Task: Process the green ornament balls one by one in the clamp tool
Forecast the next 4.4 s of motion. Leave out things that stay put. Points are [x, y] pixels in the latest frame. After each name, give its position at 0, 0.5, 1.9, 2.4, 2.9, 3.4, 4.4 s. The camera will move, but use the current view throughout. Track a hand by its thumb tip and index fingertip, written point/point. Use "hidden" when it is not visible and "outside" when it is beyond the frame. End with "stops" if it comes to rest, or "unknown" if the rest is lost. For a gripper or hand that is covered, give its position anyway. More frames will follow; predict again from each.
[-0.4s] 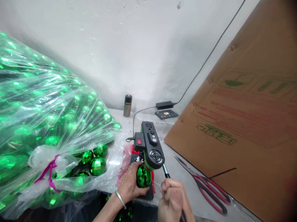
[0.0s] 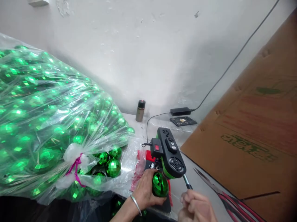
green faceted ornament ball: [113, 168] [113, 168] [130, 166] [150, 183] [155, 185] [159, 184] [160, 185]
clamp tool lever with black grip: [194, 199] [183, 199] [202, 206] [208, 205] [209, 206] [209, 207] [201, 209]
left hand: [163, 202]/[158, 172] [164, 202]/[158, 172] [131, 164]/[130, 157] [154, 187]/[145, 170] [160, 197]/[152, 173] [163, 195]/[154, 170] [163, 196]/[155, 172]
right hand: [193, 199]/[185, 216] [180, 202]/[177, 209] [199, 194]/[190, 209] [201, 189]/[193, 205] [203, 192]/[193, 206] [202, 193]/[193, 208] [199, 203]/[188, 217]

